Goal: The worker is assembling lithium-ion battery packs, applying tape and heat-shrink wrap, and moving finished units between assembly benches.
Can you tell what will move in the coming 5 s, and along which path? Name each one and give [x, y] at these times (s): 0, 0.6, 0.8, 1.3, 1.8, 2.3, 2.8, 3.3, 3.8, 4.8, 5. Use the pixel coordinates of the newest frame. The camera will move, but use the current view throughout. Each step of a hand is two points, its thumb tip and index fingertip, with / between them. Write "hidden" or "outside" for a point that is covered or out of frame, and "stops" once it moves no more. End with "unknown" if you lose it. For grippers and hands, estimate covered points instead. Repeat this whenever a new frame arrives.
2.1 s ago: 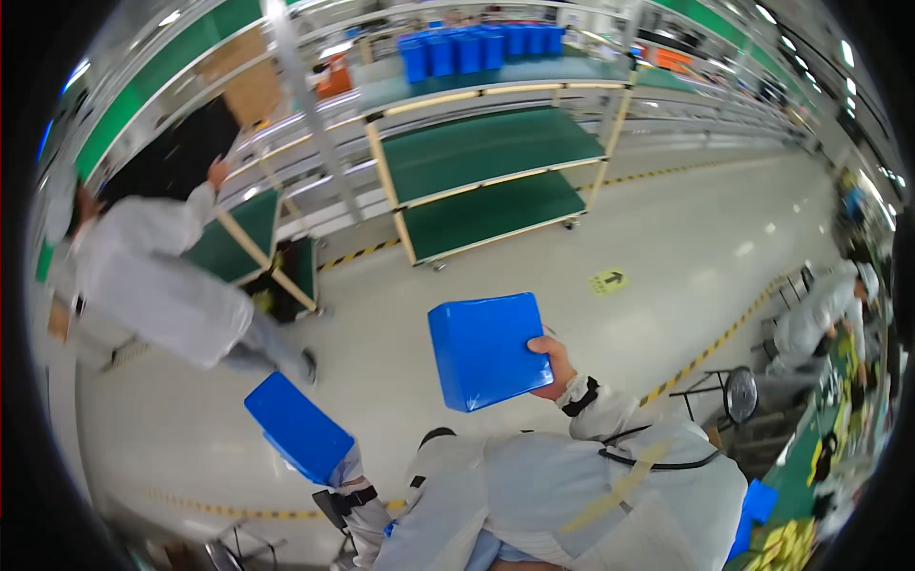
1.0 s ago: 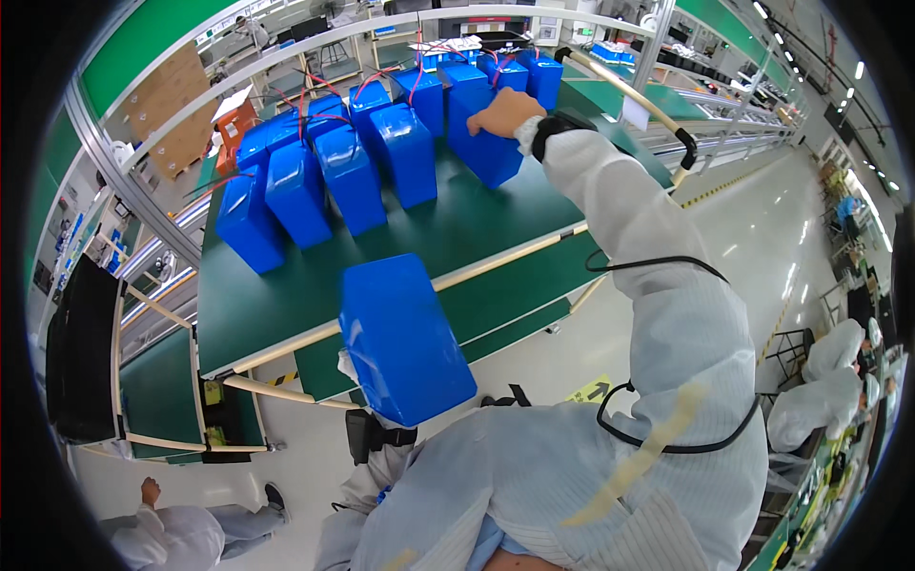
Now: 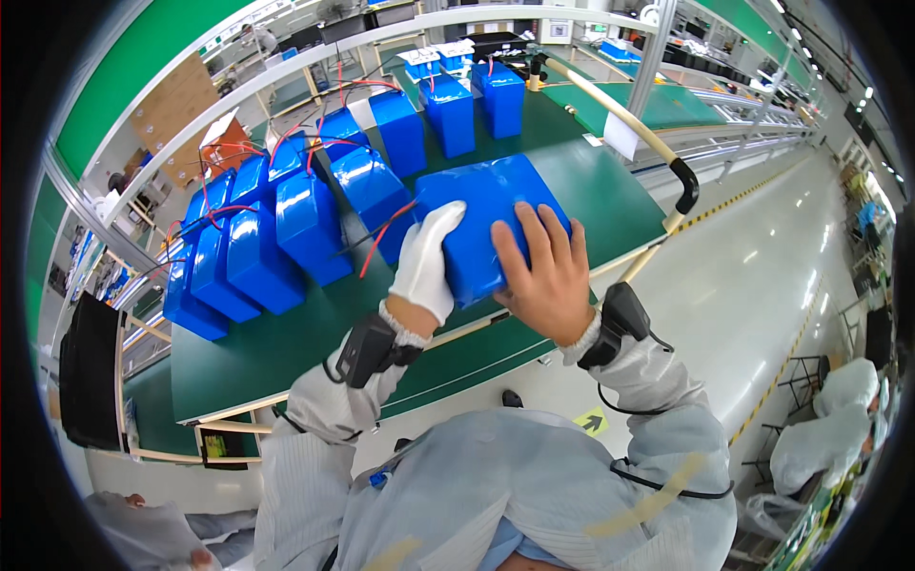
blue wrapped battery pack: [489, 224] [447, 160] [450, 159] [383, 213] hidden hidden hidden hidden hidden hidden hidden
left hand: [452, 205]/[466, 197] [466, 186]/[411, 162] [465, 203]/[417, 178] [412, 477]/[395, 454] outside outside [505, 559]/[507, 552] outside outside outside outside
right hand: [508, 280]/[501, 221] [442, 201]/[480, 161] [434, 200]/[478, 158] [401, 271]/[436, 217] outside outside outside outside outside unknown

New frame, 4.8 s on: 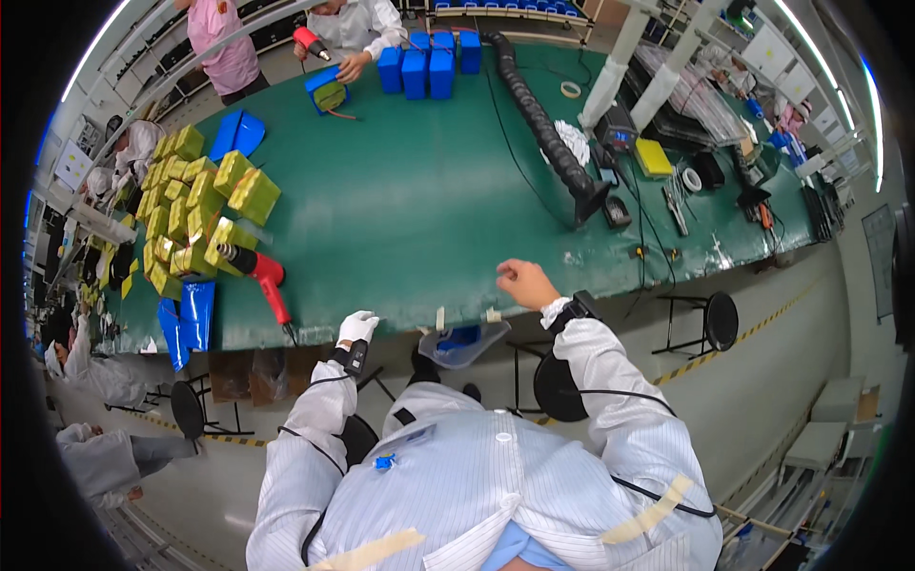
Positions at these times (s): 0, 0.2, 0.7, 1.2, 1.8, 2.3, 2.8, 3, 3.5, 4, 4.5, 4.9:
blue wrapped battery pack: [390, 69] [390, 69] [390, 69] [390, 69] [404, 131] [381, 159] [369, 189] [364, 206] [382, 243] [518, 505] outside outside
blue wrapped battery pack: [415, 76] [415, 76] [415, 76] [415, 76] [415, 76] [427, 65] [420, 131] [425, 164] [486, 266] outside outside outside
left hand: [379, 318]/[377, 314] [397, 298]/[394, 294] [401, 238]/[401, 243] [399, 153]/[394, 148] [413, 133]/[388, 112] [398, 194]/[369, 169] [380, 229]/[363, 201] [370, 232]/[355, 212] [350, 258]/[371, 237] [509, 482]/[546, 493] outside outside
right hand: [504, 281]/[505, 271] [480, 202]/[482, 194] [461, 80]/[466, 65] [459, 117]/[464, 116] [441, 105]/[451, 104] [419, 80]/[442, 71] [427, 150]/[448, 121] [425, 176]/[447, 152] [490, 286]/[531, 257] outside outside outside

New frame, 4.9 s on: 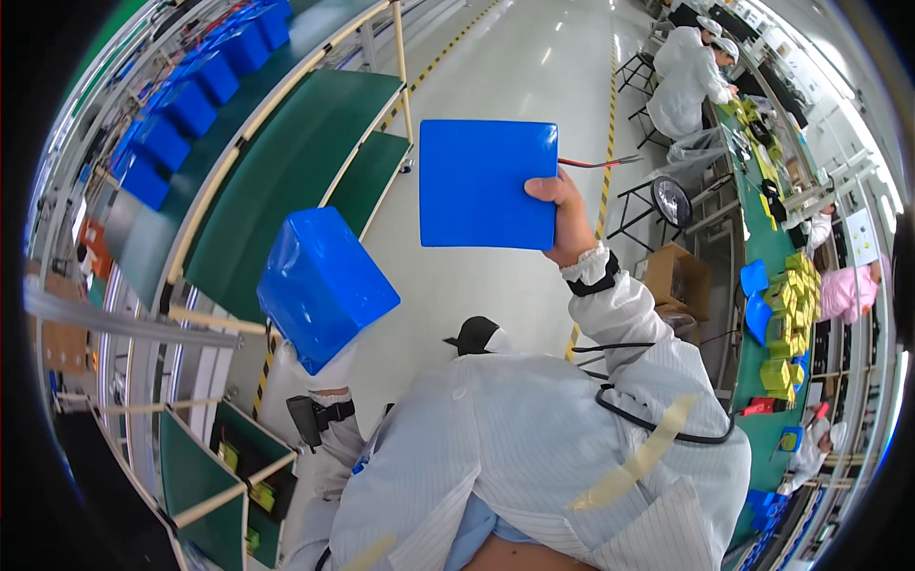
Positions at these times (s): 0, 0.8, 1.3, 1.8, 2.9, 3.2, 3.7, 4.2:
blue wrapped battery pack: [325, 287] [294, 98] [294, 77] [307, 25] outside outside outside hidden
blue wrapped battery pack: [488, 184] outside [287, 23] [282, 8] [282, 8] [282, 8] [282, 8] hidden
left hand: [284, 345]/[297, 297] [252, 166]/[264, 143] [272, 129]/[275, 115] [287, 58]/[283, 55] [334, 7]/[313, 10] [331, 41]/[326, 45] [363, 146]/[350, 135] [519, 399]/[476, 377]
right hand: [533, 182]/[508, 159] outside [268, 16]/[275, 10] outside [292, 18]/outside [305, 16]/outside [411, 145]/[397, 151] [525, 304]/[524, 306]

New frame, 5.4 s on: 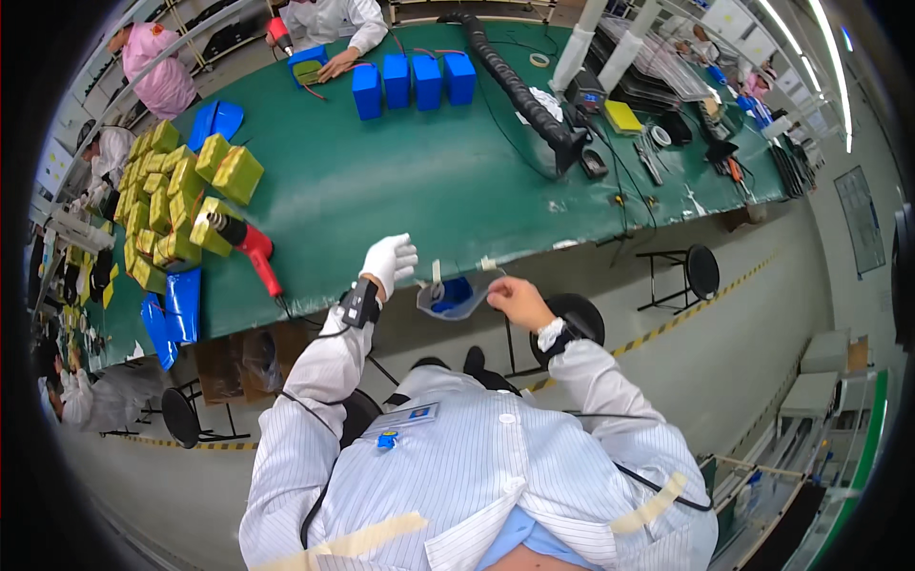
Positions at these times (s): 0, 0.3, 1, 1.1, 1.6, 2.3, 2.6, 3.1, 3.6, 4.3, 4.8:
blue wrapped battery pack: [366, 91] [366, 91] [354, 99] [354, 109] [372, 153] [614, 525] outside outside outside outside outside
blue wrapped battery pack: [396, 81] [396, 81] [396, 76] [393, 79] [457, 189] outside outside outside outside outside outside
left hand: [407, 235]/[411, 239] [379, 115]/[349, 120] [355, 105]/[349, 107] [347, 118]/[346, 120] [345, 182]/[363, 168] [601, 499]/[625, 489] outside outside outside outside outside
right hand: [490, 297]/[492, 290] [426, 135]/[443, 132] [390, 85]/[415, 71] [390, 90]/[412, 73] [471, 211]/[500, 181] outside outside outside outside outside outside

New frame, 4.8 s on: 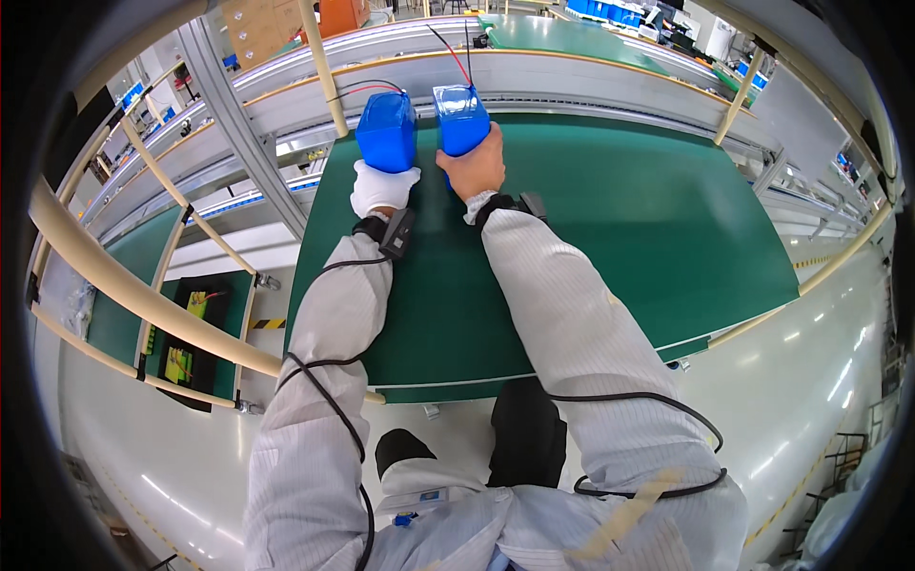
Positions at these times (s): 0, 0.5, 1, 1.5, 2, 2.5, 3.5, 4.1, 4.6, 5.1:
blue wrapped battery pack: [386, 133] [363, 139] [318, 207] stops
blue wrapped battery pack: [462, 124] [430, 125] [371, 200] stops
left hand: [416, 173]/[373, 170] [410, 179]/[363, 167] [494, 548]/[514, 528] outside unknown
right hand: [441, 153]/[493, 122] [429, 172]/[484, 139] outside outside unknown

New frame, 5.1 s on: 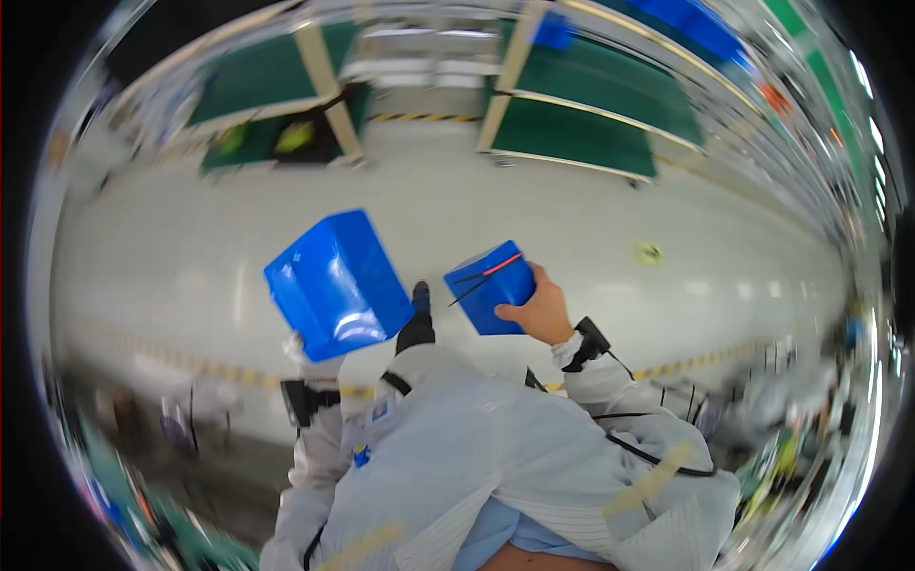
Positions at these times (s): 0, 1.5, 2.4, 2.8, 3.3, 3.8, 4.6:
blue wrapped battery pack: [337, 285] [520, 103] [587, 82] [599, 90] [596, 90] [598, 89] [576, 47]
blue wrapped battery pack: [492, 288] hidden [553, 42] stops
left hand: [306, 357]/[317, 329] [504, 94]/[506, 93] [594, 81]/[588, 80] [595, 101]/[592, 81] [582, 114]/[582, 92] [580, 120]/[583, 105] [577, 128]/[583, 112]
right hand: [501, 313]/[525, 267] [548, 46]/[561, 40] [578, 95]/[601, 83] [592, 95]/[619, 85] [596, 94]/[612, 83] [592, 97]/[612, 96] [566, 52]/[587, 54]

